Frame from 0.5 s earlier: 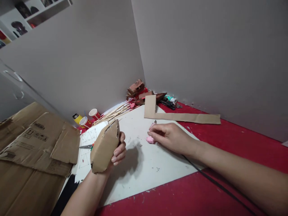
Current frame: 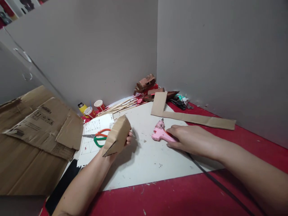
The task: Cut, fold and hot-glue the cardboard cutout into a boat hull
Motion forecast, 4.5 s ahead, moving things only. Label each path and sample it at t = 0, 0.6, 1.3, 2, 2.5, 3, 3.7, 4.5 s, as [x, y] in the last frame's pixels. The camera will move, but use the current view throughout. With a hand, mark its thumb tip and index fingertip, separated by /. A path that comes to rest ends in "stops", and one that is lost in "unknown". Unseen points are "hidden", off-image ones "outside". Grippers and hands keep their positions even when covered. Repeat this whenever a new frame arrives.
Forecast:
cardboard boat hull: [117, 136] [115, 134] [120, 137] [124, 139] [123, 140] [126, 137] [127, 131] [146, 131]
pink hot glue gun: [160, 132] [178, 107] [159, 151] [155, 154] [157, 153] [158, 142] [154, 136] hidden
left hand: [123, 128]/[127, 128] [122, 128]/[126, 125] [122, 129]/[128, 126] [126, 129]/[135, 131] [126, 132]/[133, 129] [125, 126]/[128, 126] [123, 124]/[122, 121] [144, 140]/[146, 139]
right hand: [170, 141]/[173, 140] [181, 118]/[172, 115] [152, 163]/[151, 161] [149, 164]/[160, 166] [150, 162]/[161, 164] [151, 149]/[156, 153] [157, 140]/[157, 137] [154, 141]/[156, 149]

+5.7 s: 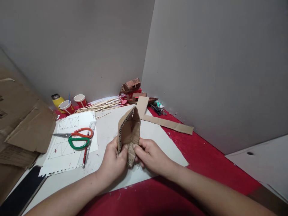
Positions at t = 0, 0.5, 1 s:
cardboard boat hull: [129, 135] [137, 127] [125, 137]
left hand: [128, 144]/[130, 145] [124, 131]/[124, 123] [122, 128]/[122, 121]
right hand: [131, 148]/[134, 154] [140, 139]/[142, 147] [134, 152]/[147, 158]

